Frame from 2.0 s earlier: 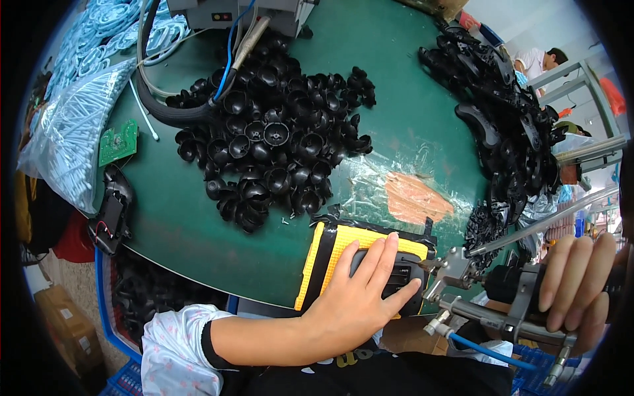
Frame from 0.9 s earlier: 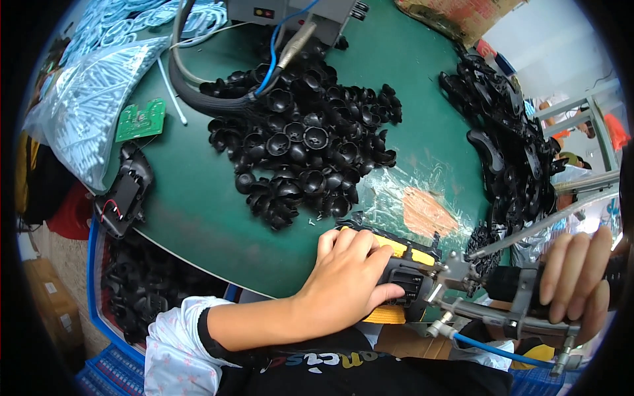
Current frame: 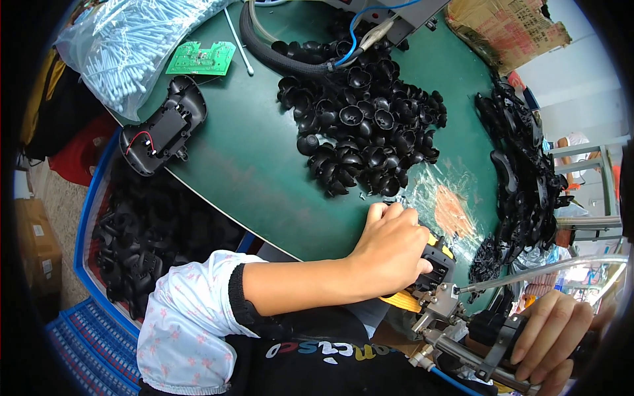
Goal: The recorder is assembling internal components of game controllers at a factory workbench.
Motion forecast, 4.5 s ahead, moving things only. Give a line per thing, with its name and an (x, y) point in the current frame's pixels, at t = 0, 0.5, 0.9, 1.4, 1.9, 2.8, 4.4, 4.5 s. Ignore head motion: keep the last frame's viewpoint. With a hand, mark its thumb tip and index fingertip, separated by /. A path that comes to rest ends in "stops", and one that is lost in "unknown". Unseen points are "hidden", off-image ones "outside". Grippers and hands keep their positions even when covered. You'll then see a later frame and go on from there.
black game controller: (428, 265) (433, 272) (435, 275) (433, 277) (309, 297) hidden hidden hidden
electric screwdriver with blue hose: (500, 335) (584, 249) (595, 189) stops
left hand: (424, 268)/(423, 241) (405, 303)/(441, 269) (418, 293)/(427, 263) (420, 288)/(427, 261) (284, 326)/(323, 272) (308, 221)/(288, 124) (273, 175)/(262, 138) (275, 174)/(265, 137)

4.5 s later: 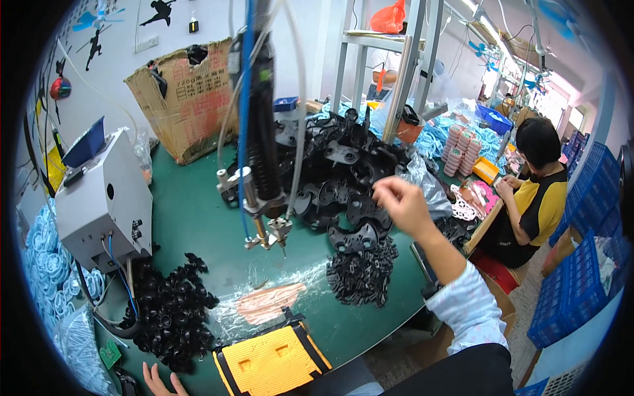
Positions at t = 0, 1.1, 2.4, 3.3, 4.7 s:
thin magnetic metal rod: hidden hidden (278, 298) (229, 346) (252, 328)
clump of small silver screws: hidden hidden hidden (203, 346) (224, 322)
left hand: (174, 377)/(155, 366) (177, 379)/(165, 368) (177, 376)/(163, 366) (178, 375)/(167, 367) (179, 377)/(169, 370)
right hand: (380, 193)/(378, 192) (400, 108)/(402, 109) (319, 304)/(307, 298) (266, 349)/(252, 344) (291, 336)/(280, 330)

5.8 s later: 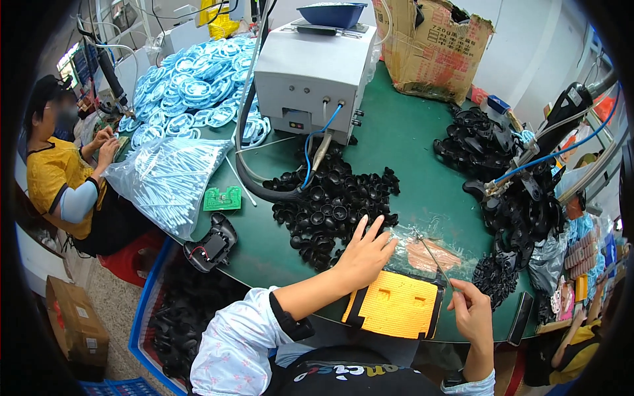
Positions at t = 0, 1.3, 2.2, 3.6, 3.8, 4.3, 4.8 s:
thin magnetic metal rod: (436, 262) (403, 262) (440, 283) (431, 299) (447, 289) (401, 302) (387, 304)
clump of small silver screws: (419, 237) (383, 243) (440, 252) (414, 281) (440, 265) (381, 278) (358, 282)
left hand: (384, 256)/(391, 239) (338, 274)/(341, 264) (340, 268)/(306, 236) (308, 258)/(296, 233) (310, 257)/(298, 232) (297, 257)/(290, 234) (298, 254)/(290, 232)
right hand: (457, 294)/(451, 284) (431, 288)/(424, 279) (433, 311)/(435, 298) (448, 317)/(446, 313) (454, 314)/(452, 309) (419, 321)/(418, 313) (413, 326)/(413, 314)

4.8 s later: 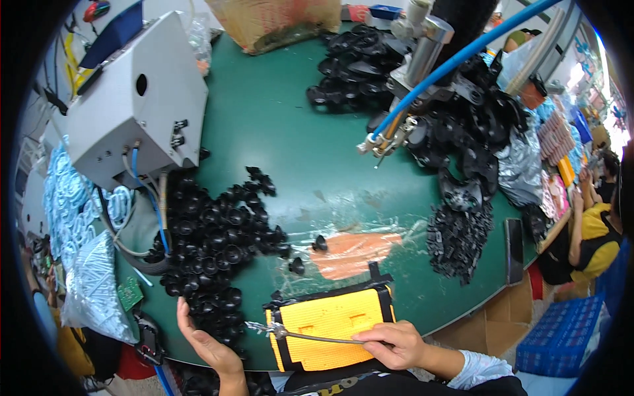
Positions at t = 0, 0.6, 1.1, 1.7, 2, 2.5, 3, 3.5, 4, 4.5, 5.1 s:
thin magnetic metal rod: (317, 338) (383, 254) (397, 256) (386, 260) (403, 248) (370, 272) (386, 261) (377, 265) (351, 266) (326, 293) (291, 247)
clump of small silver screws: (269, 329) (356, 220) (374, 218) (363, 225) (381, 206) (344, 238) (370, 228) (358, 233) (322, 249) (281, 265) (226, 195)
open controller shell with red wires: (149, 339) (149, 339) (149, 339) (149, 339) (149, 339) (149, 339) (149, 339) (149, 339) (149, 339) (149, 339) (142, 309)
left hand: (193, 334)/(183, 304) (283, 288)/(267, 259) (281, 227)/(276, 213) (256, 243)/(255, 229) (347, 226)/(355, 201) (256, 346)/(194, 311) (281, 339)/(207, 311) (275, 337)/(208, 313) (270, 299)/(218, 276) (211, 360)/(176, 354) (176, 318)/(163, 310)
right hand: (363, 346)/(354, 336) (410, 291)/(404, 280) (419, 293)/(413, 281) (412, 295)/(406, 285) (423, 291)/(418, 279) (394, 306)/(386, 292) (402, 300)/(396, 289) (395, 302)/(388, 290) (384, 290)/(374, 282) (372, 322)/(362, 313) (348, 298)/(329, 275)

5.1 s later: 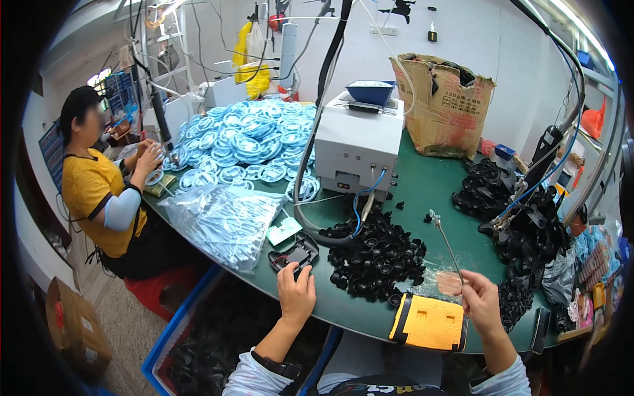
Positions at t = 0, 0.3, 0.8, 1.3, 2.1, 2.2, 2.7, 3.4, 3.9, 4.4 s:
thin magnetic metal rod: (451, 252) (372, 235) (342, 228) (417, 251) (439, 204) (446, 192) (446, 168) (457, 188) (444, 181) (445, 192)
clump of small silver screws: (435, 218) (348, 214) (325, 214) (406, 232) (439, 189) (449, 178) (446, 159) (461, 179) (445, 171) (448, 177)
left hand: (312, 280)/(308, 269) (313, 283)/(303, 265) (300, 290)/(292, 271) (290, 293)/(290, 274) (317, 283)/(312, 262) (319, 287)/(315, 266) stops
right hand: (465, 286)/(459, 274) (397, 258)/(389, 249) (367, 246)/(359, 242) (436, 277)/(430, 270) (439, 222)/(440, 218) (441, 206)/(443, 204) (445, 180)/(447, 178) (453, 199)/(456, 198) (442, 192)/(445, 189) (441, 208)/(443, 204)

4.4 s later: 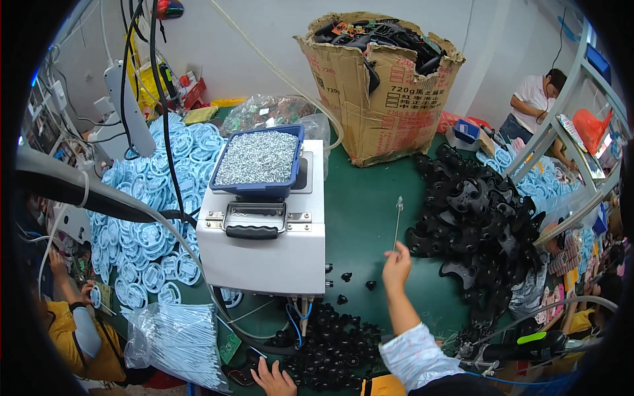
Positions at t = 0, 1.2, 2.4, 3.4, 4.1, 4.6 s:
thin magnetic metal rod: (397, 228) (375, 245) (377, 374) (356, 339) (360, 311) (393, 313)
clump of small silver screws: (399, 205) (362, 198) (341, 361) (308, 328) (290, 294) hidden
left hand: (286, 372)/(276, 361) (288, 374)/(278, 363) (372, 389)/(321, 348) (303, 323)/(314, 306) (291, 278)/(298, 266) (262, 134)/(271, 126)
right hand: (394, 253)/(396, 243) (388, 290)/(378, 281) (399, 394)/(390, 389) (387, 370)/(375, 366) (390, 350)/(377, 343) (416, 351)/(407, 345)

